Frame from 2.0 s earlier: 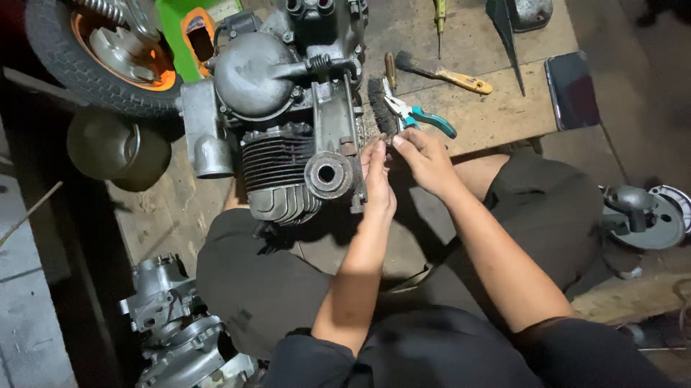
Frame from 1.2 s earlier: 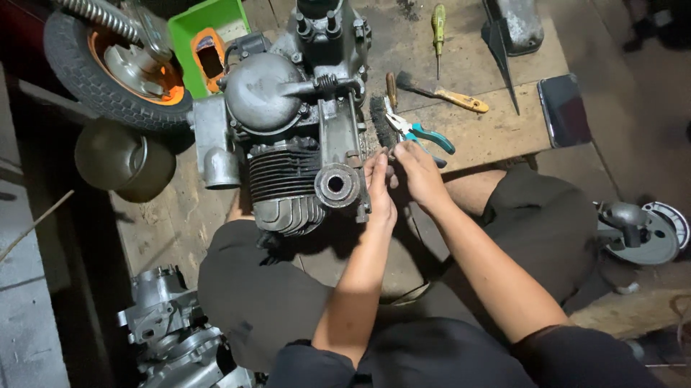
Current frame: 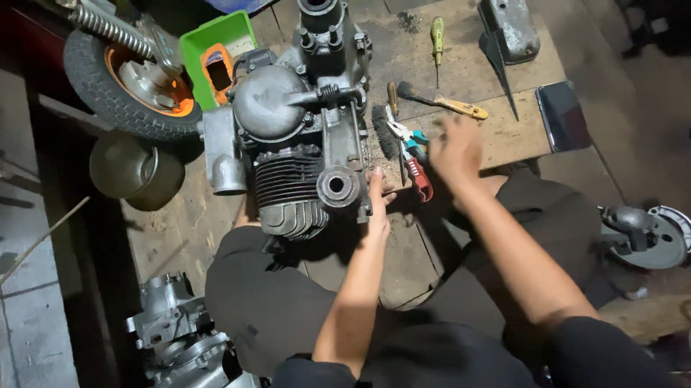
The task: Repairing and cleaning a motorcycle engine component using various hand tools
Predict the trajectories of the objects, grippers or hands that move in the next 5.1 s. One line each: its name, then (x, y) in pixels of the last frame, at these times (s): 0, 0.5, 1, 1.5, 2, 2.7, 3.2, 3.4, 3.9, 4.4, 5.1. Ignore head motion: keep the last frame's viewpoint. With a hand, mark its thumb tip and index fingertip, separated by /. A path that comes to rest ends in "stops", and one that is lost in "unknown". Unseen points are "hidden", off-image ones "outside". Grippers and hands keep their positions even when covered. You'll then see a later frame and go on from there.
red-handled wire brush: (402, 153) (402, 153) (402, 153) (391, 133) (399, 148) stops
amber-handled screwdriver: (394, 108) (394, 108) (397, 145) (406, 157) (429, 62) (384, 167) (386, 178) stops
small dark bolt: (422, 143) (456, 125) stops
left hand: (378, 170)/(377, 171) (382, 208)/(379, 207) (378, 208)/(385, 208) (430, 203)/(427, 210) (409, 189)/(413, 206) (304, 217)/(308, 225) (311, 178)/(351, 172) stops
right hand: (433, 137)/(437, 127) (405, 164)/(407, 148) (398, 178)/(397, 160) (406, 158)/(385, 135) (411, 63)/(422, 95) (392, 182)/(388, 178) (389, 188)/(386, 186) (387, 186)/(384, 186) stops

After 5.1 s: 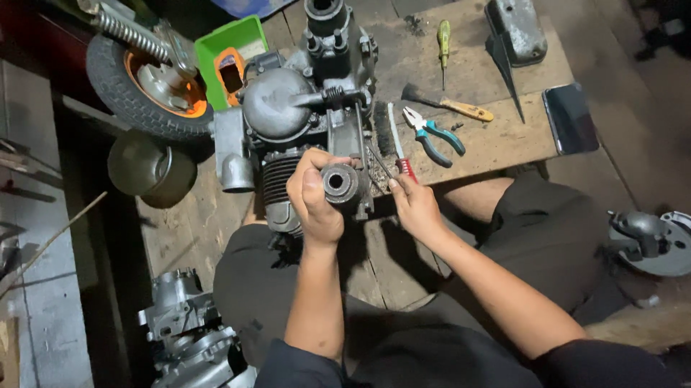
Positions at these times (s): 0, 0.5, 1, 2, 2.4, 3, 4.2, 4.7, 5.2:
red-handled wire brush: (394, 143) (394, 143) (394, 143) (387, 135) (398, 172) (390, 168) (390, 169) (384, 182) (387, 175)
amber-handled screwdriver: (387, 172) (386, 183) (400, 165) (431, 128) stops
right hand: (394, 183)/(390, 185) (392, 187)/(389, 187) (429, 142)/(428, 135) (395, 154)/(411, 147) (392, 201)/(405, 205) (397, 189)/(403, 198) (399, 189)/(403, 199) (396, 201)/(400, 208) (401, 193)/(405, 199)

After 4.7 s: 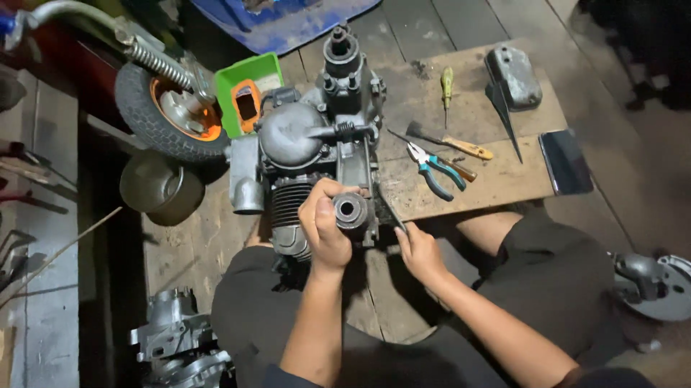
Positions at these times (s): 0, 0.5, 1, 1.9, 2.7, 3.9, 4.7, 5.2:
red-handled wire brush: (391, 210) (393, 203) (389, 206) (391, 180) (381, 171) (386, 195) (386, 185) (389, 204)
right hand: (399, 229)/(403, 236) (404, 221)/(408, 227) (400, 222)/(401, 232) (399, 193)/(397, 200) (387, 186)/(383, 191) (391, 206)/(391, 212) (387, 205)/(384, 210) (389, 215)/(383, 220)

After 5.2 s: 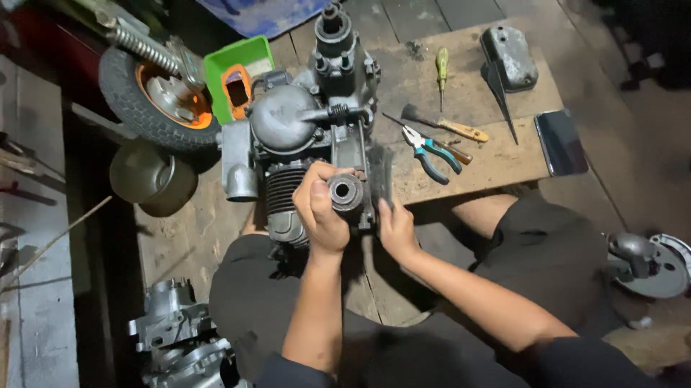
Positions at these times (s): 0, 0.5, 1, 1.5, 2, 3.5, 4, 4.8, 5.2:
red-handled wire brush: (384, 185) (383, 195) (387, 192) (399, 187) (392, 176) (385, 157) (385, 168) (388, 159) (395, 170)
right hand: (384, 200)/(379, 205) (387, 211)/(387, 219) (390, 207)/(391, 213) (400, 209)/(401, 215) (395, 195)/(395, 205) (388, 178)/(386, 187) (386, 189)/(385, 195) (391, 186)/(389, 191) (397, 193)/(394, 202)

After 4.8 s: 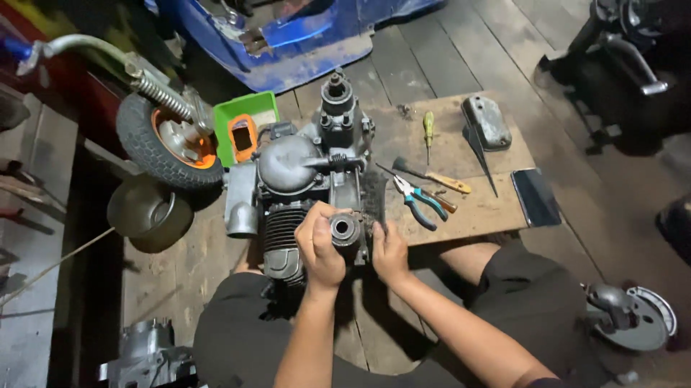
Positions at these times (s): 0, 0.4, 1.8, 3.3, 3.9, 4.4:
red-handled wire brush: (378, 205) (384, 216) (384, 215) (389, 224) (402, 173) (397, 167)
right hand: (380, 230)/(378, 234) (386, 236)/(383, 245) (386, 235)/(387, 242) (394, 245)/(396, 251) (412, 192)/(417, 196) (407, 179)/(418, 182)

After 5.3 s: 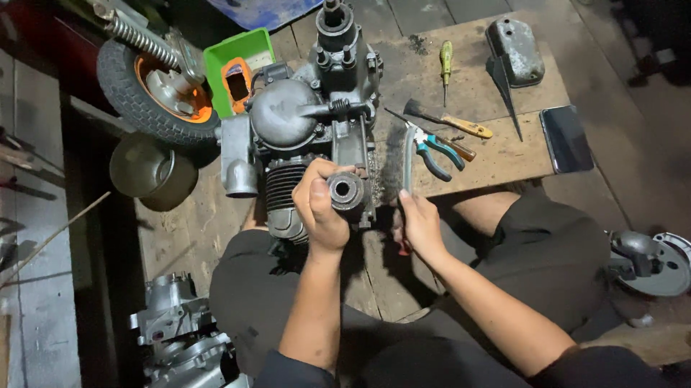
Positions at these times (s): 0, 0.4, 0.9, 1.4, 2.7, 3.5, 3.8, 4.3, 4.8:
red-handled wire brush: (404, 175) (390, 147) (415, 121) (390, 155) (385, 162) (384, 150) (388, 154) (390, 147) (387, 157)
right hand: (401, 194)/(390, 210) (396, 169)/(390, 177) (406, 146)/(400, 158) (391, 177)/(386, 186) (383, 183)/(384, 188) (383, 173)/(384, 181) (389, 175)/(389, 184) (391, 169)/(392, 176) (386, 179)/(388, 184)

